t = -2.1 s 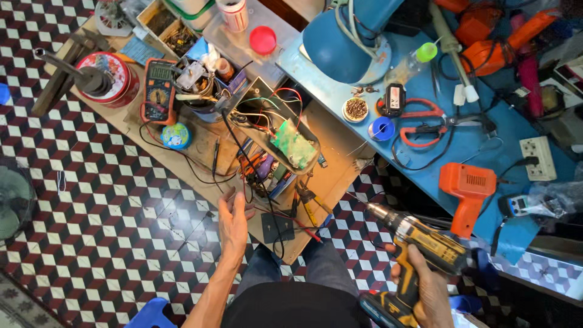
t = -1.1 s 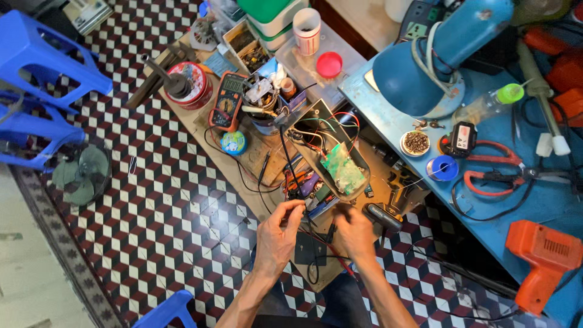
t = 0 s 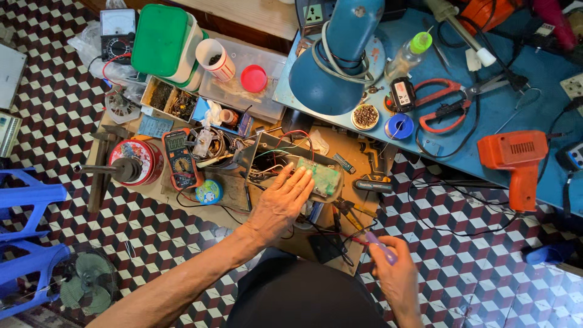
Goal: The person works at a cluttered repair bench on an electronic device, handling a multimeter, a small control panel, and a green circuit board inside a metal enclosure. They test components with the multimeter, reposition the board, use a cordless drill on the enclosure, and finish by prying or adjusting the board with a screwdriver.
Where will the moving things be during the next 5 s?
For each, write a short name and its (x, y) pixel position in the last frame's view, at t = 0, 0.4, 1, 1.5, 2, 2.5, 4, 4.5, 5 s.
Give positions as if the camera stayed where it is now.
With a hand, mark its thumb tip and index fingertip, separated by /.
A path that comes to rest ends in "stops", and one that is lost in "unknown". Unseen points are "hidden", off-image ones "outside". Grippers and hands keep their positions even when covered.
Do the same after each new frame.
purple-handled screwdriver: (372, 239) (397, 211) (367, 198) (370, 195) (376, 209) (373, 212) (377, 202) (365, 197) (360, 187)
green circuit board: (317, 177) (313, 174) (306, 173) (314, 171) (321, 172) (318, 171) (323, 170) stops
left hand: (299, 201)/(312, 178) (302, 203)/(307, 189) (293, 167)/(294, 183) (294, 169)/(293, 174) (303, 175)/(300, 176) (311, 183)/(307, 178) (313, 177)/(312, 195) (313, 176)/(314, 182) (316, 175)/(318, 189)
right hand: (372, 245)/(377, 242) (409, 223)/(414, 217) (373, 209)/(377, 199) (385, 206)/(388, 196) (393, 220)/(396, 213) (388, 219)/(391, 215) (403, 203)/(398, 204) (382, 214)/(385, 191) (374, 195)/(382, 171)

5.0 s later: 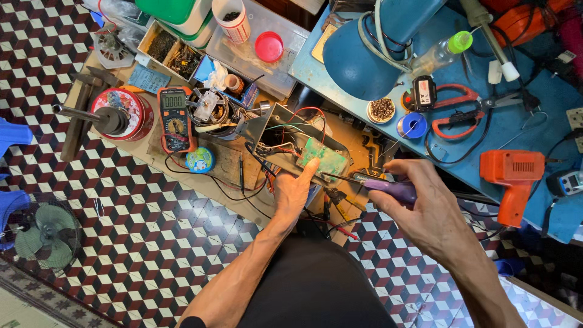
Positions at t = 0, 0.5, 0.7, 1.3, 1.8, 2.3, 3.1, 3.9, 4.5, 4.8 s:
purple-handled screwdriver: (371, 184) (371, 182) (369, 182) (368, 183) (364, 182) (366, 183) (367, 179) (375, 162) (372, 158) (371, 157)
left hand: (315, 164)/(314, 178) (320, 174)/(317, 170) (320, 173)/(317, 169) (321, 170)/(316, 178) (320, 166)/(316, 159) (319, 166)/(317, 165) (319, 167)/(318, 172) (317, 156)/(311, 157) (317, 157)/(310, 152) (317, 156)/(311, 151)
right hand: (378, 193)/(388, 170) (385, 198)/(389, 178) (380, 196)/(389, 178) (381, 193)/(386, 178) (372, 194)/(385, 181) (376, 192)/(386, 179) (372, 180)/(386, 176) (387, 165)/(396, 165) (383, 166)/(395, 154) (379, 160)/(395, 147)

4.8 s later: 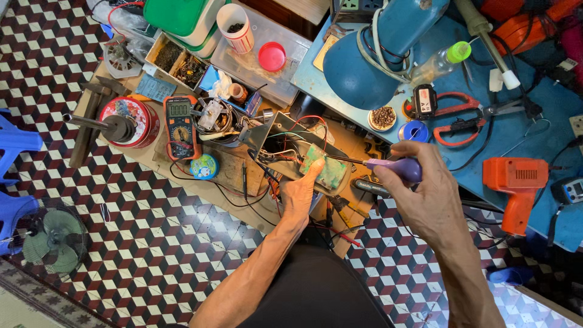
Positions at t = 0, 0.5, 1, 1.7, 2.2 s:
right hand: (381, 168)/(397, 155) (381, 161)/(395, 155) (389, 159)/(402, 158) (385, 153)/(401, 151) (384, 150)/(404, 144)

